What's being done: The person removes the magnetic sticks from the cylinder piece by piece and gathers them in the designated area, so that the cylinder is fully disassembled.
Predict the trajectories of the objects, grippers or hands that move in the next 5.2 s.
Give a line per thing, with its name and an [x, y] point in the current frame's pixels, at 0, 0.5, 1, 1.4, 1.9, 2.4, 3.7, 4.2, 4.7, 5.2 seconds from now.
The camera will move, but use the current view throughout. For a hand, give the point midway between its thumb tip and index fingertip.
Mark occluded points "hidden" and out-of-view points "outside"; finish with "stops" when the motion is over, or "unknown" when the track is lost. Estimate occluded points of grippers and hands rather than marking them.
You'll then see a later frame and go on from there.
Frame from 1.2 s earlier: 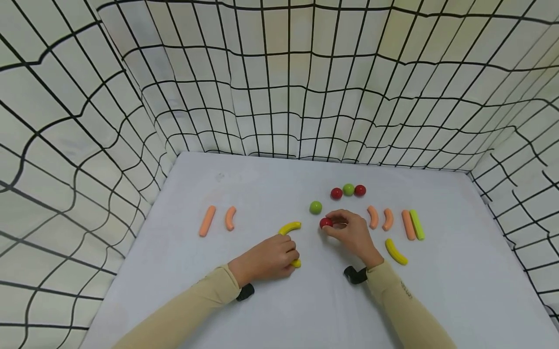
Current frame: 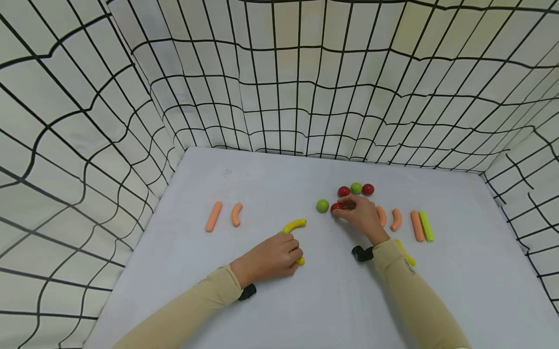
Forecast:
yellow curved stick: [300, 261] [300, 261] [300, 261] [299, 261] [293, 258] [288, 254] [299, 263] [304, 261] [320, 255] [347, 247]
green ball: hidden hidden hidden hidden [284, 239] [284, 241] [289, 255] stops
yellow curved stick: [294, 224] [294, 224] [294, 224] [294, 224] [294, 224] [296, 224] [288, 228] stops
left hand: [286, 257] [286, 257] [286, 258] [287, 257] [279, 239] [274, 240] [276, 253] stops
right hand: [325, 207] [328, 207] [329, 205] [317, 216] [296, 236] [278, 257] [288, 264] [292, 262] [307, 255] [333, 248]

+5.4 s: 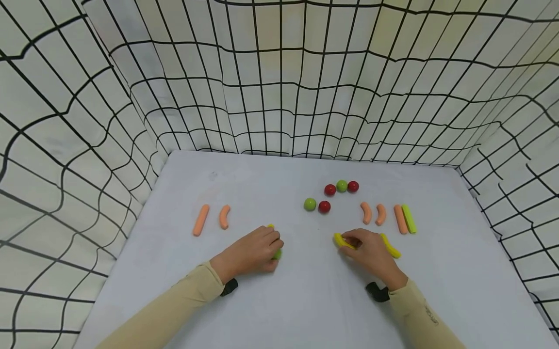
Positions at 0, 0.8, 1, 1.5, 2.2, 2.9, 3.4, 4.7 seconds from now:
yellow curved stick: [343, 242] [369, 242] [371, 243] [371, 243] [372, 245] stops
green ball: [278, 254] [278, 253] [278, 253] [278, 253] [274, 253] [273, 253] [280, 255] [291, 249]
yellow curved stick: [271, 227] [271, 226] [270, 226] [268, 226] [268, 231] [267, 236] [271, 253] [281, 253]
left hand: [263, 251] [264, 250] [265, 250] [265, 251] [267, 249] [254, 243] [256, 249] [265, 249]
right hand: [330, 243] [356, 243] [359, 244] [359, 246] [342, 237] [289, 242] [271, 251] [278, 250]

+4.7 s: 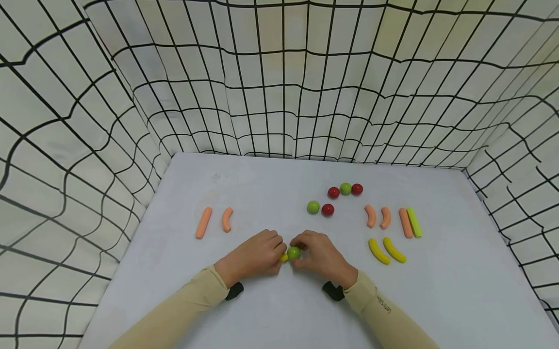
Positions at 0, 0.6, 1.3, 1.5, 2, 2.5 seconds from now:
green ball: [293, 253] [298, 248] [315, 227] [318, 224] stops
yellow curved stick: [284, 257] [289, 254] [278, 253] [274, 252] [267, 255] [257, 250]
left hand: [268, 253] [273, 250] [262, 249] [259, 247] [252, 249] [242, 243]
right hand: [281, 253] [286, 249] [303, 227] [306, 225] [308, 222] [311, 222]

